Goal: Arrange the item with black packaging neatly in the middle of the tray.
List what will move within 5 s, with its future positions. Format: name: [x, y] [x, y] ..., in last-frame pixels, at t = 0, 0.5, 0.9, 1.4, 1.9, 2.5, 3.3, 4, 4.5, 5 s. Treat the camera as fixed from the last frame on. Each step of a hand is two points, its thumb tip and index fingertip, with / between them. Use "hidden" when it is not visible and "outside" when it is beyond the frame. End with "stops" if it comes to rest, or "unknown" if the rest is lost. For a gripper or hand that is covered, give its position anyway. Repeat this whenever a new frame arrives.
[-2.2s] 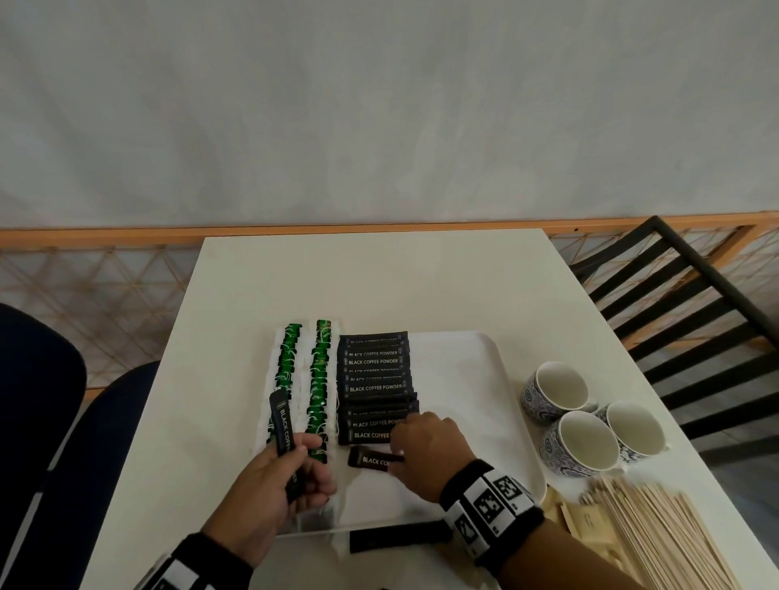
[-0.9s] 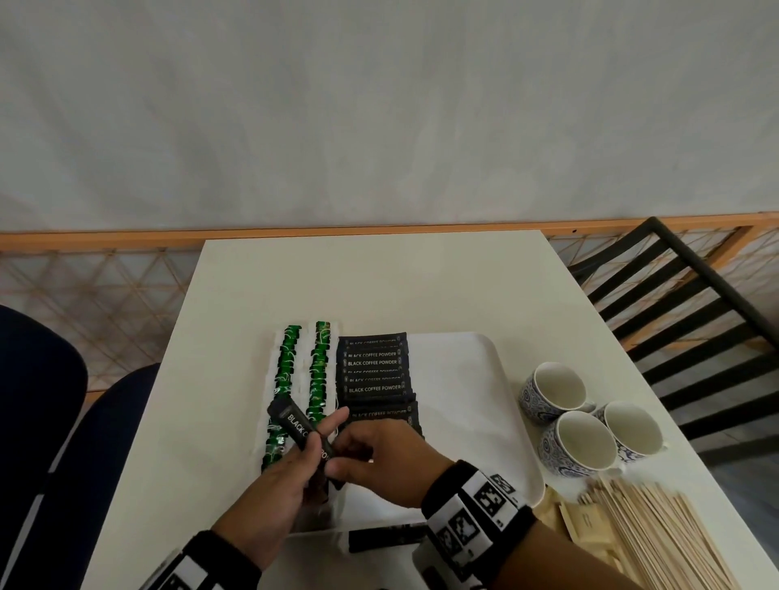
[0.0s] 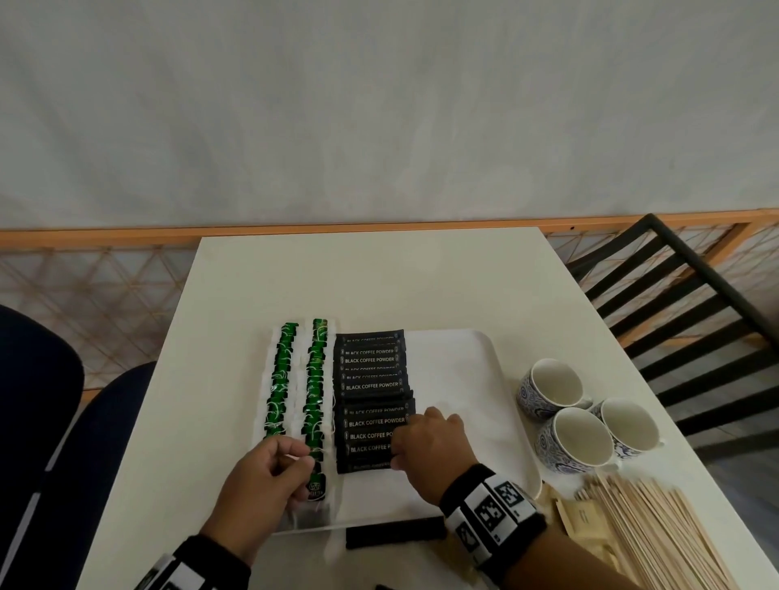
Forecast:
black coffee sachet: hidden hidden hidden hidden hidden hidden hidden [339, 478] [379, 492] [371, 512]
bunch of black coffee sachets: hidden hidden hidden outside outside [358, 580] [319, 530] [311, 500] [277, 503] [269, 505]
left hand: [305, 461]/[308, 457] [302, 464]/[306, 462] [299, 468]/[302, 465] [289, 523]/[294, 525] [271, 589]/outside outside outside/[359, 533] [335, 472]/[355, 486] [300, 478]/[315, 490] [290, 483]/[306, 493]
right hand: [391, 450]/[395, 446] [384, 453]/[385, 437] [380, 468]/[383, 452] [416, 551]/[414, 523] outside outside/[389, 560] [326, 562]/[331, 559] [337, 480]/[342, 495] [394, 471]/[391, 473] [381, 485]/[386, 473]

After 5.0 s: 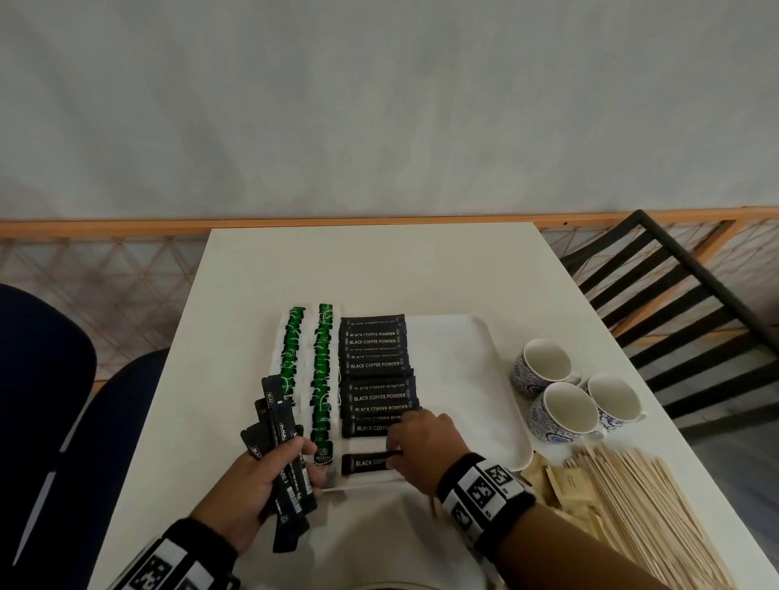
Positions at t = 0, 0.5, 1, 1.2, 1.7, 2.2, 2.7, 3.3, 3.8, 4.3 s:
black coffee sachet: [377, 462] [377, 435] [376, 433] [373, 433] [373, 433] [373, 433] [373, 433] [373, 433] hidden hidden
black coffee sachet: hidden hidden [316, 467] [325, 464] [371, 445] [377, 472] [377, 470] [377, 446] stops
bunch of black coffee sachets: [282, 465] [282, 468] [289, 471] [296, 469] [294, 464] [283, 465] [283, 465] [283, 465] [293, 470] [308, 470]
left hand: [302, 443]/[315, 455] [302, 446]/[315, 458] [317, 466]/[325, 464] [328, 466]/[332, 456] [330, 452]/[330, 461] [319, 450]/[315, 464] [317, 450]/[313, 463] [319, 450]/[314, 462] [318, 453]/[322, 461] [327, 466]/[335, 463]
right hand: [384, 452]/[389, 443] [381, 428]/[384, 417] [383, 457]/[387, 437] [360, 435]/[371, 435] [379, 455]/[385, 446] [381, 461]/[386, 453] [378, 465]/[387, 450] [382, 438]/[386, 426] [384, 433]/[388, 426] [379, 434]/[384, 440]

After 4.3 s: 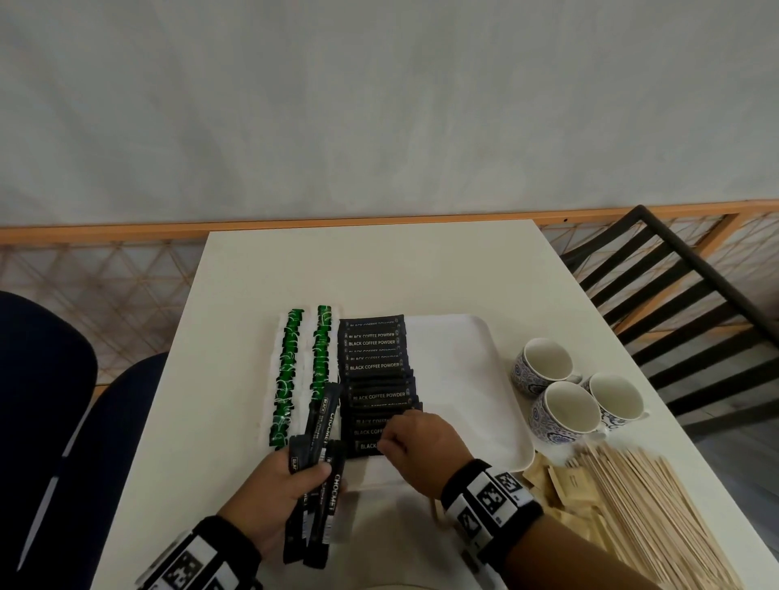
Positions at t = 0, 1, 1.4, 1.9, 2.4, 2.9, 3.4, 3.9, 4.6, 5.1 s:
black coffee sachet: [326, 504] [380, 477] [381, 475] [378, 456] [371, 453] [374, 453] [377, 453] [377, 453] [377, 453] hidden
black coffee sachet: hidden [296, 418] [295, 418] [300, 420] [326, 425] [361, 448] [377, 473] [381, 476] [379, 464] [377, 454]
black coffee sachet: hidden hidden hidden hidden [306, 442] [329, 450] [298, 447] stops
bunch of black coffee sachets: [308, 474] [289, 475] [288, 477] [287, 481] [299, 495] [310, 504] [290, 500] [289, 500] [287, 504] [294, 506]
left hand: [327, 470]/[334, 467] [313, 452]/[318, 444] [312, 453]/[318, 447] [312, 443]/[321, 450] [321, 456]/[334, 450] [348, 471]/[355, 466] [319, 456]/[328, 456] [319, 455]/[328, 456] [311, 452]/[324, 457] [310, 453]/[323, 458]
right hand: [379, 436]/[384, 443] [370, 480]/[379, 463] [386, 465]/[390, 457] [379, 447]/[384, 435] [366, 449]/[383, 452] [360, 443]/[375, 440] [401, 491]/[401, 480] [394, 463]/[399, 457] [386, 452]/[392, 443] [402, 478]/[404, 469]

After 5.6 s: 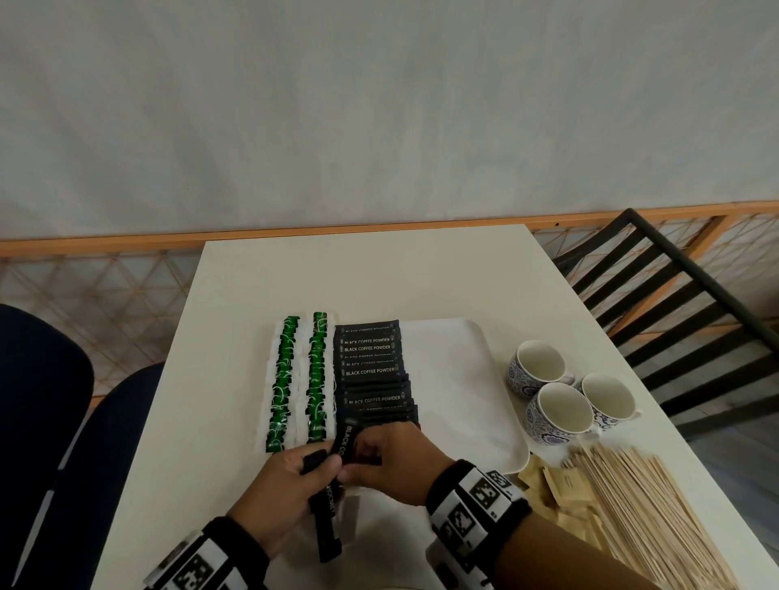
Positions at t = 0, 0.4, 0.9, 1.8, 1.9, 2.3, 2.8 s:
black coffee sachet: [338, 461] [373, 418] [377, 482] hidden hidden hidden hidden
bunch of black coffee sachets: [323, 506] [329, 492] [309, 507] [344, 469] [349, 464] [376, 473] [378, 478]
left hand: [339, 461]/[359, 452] [324, 431]/[347, 424] [293, 454]/[307, 454] [310, 468]/[312, 465] [316, 473]/[316, 468] [351, 489]/[352, 480] [349, 483]/[355, 458]
right hand: [339, 472]/[358, 468] [369, 417]/[377, 421] [389, 465]/[388, 462] [375, 432]/[375, 463] [376, 435]/[375, 463] [393, 466]/[398, 458] [406, 463]/[401, 458]

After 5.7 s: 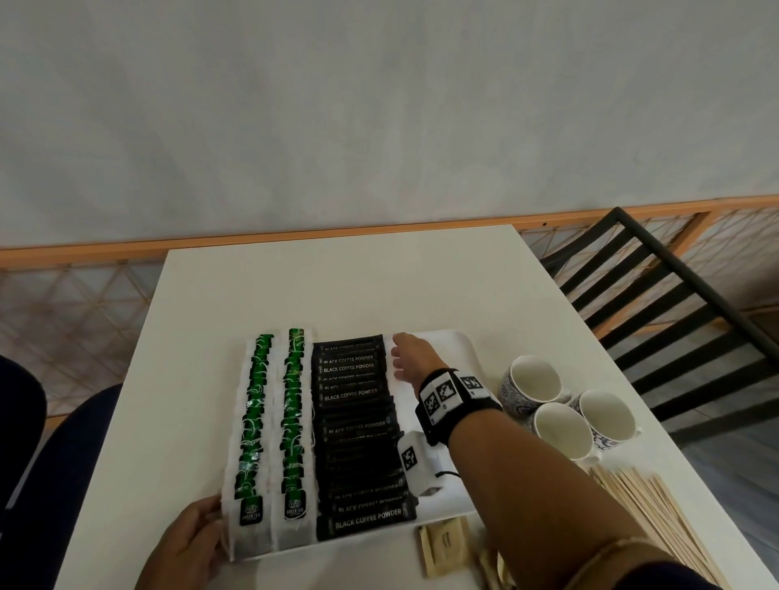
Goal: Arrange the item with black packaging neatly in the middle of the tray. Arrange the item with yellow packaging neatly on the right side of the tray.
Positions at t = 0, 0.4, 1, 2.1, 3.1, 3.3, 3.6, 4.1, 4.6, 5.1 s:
yellow paper packet: [446, 546] [446, 546] [446, 546] [446, 546] [446, 546] [446, 546] [446, 546] [444, 542] [450, 532] [423, 516]

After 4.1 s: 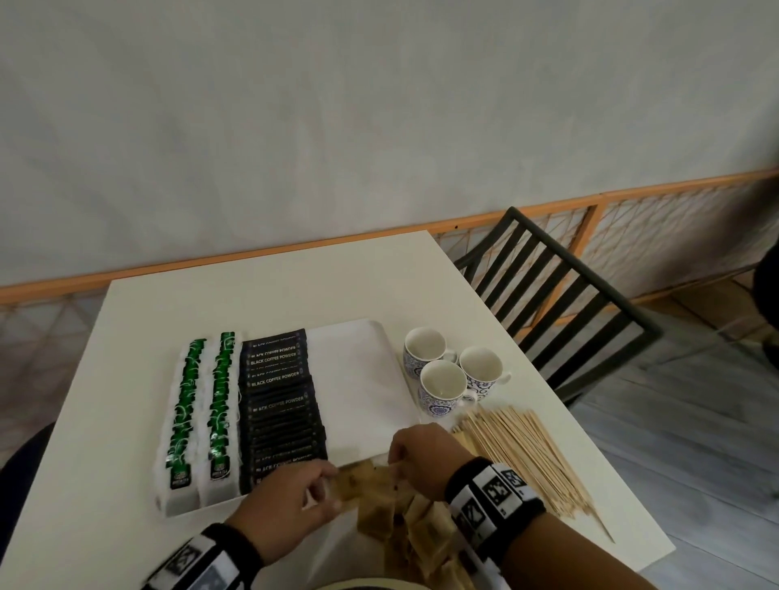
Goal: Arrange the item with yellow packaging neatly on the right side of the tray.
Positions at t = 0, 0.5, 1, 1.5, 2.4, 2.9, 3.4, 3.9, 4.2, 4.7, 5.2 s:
yellow paper packet: [351, 482] [355, 473] [334, 464] [327, 448] [276, 397] [262, 398] [267, 375] [311, 350] [318, 344] [317, 340] [315, 334]
yellow paper packet: hidden hidden [399, 483] [370, 440] [330, 340] [318, 336] [314, 323] stops
left hand: [342, 505]/[345, 484] [350, 471]/[342, 486] [327, 460]/[323, 476] [305, 443]/[317, 435] [279, 396]/[288, 387] [267, 400]/[276, 390] [258, 386]/[241, 373] [273, 385]/[274, 386] [266, 394]/[268, 392] [274, 404]/[276, 406] [323, 526]/[322, 517]
right hand: [398, 460]/[391, 462] [398, 503]/[388, 471] [412, 495]/[409, 487] [370, 456]/[367, 430] [335, 337]/[338, 343] [324, 334]/[335, 341] [289, 323]/[296, 347] [305, 349]/[315, 355] [318, 340]/[329, 343] [321, 338]/[336, 326] [327, 418]/[334, 417]

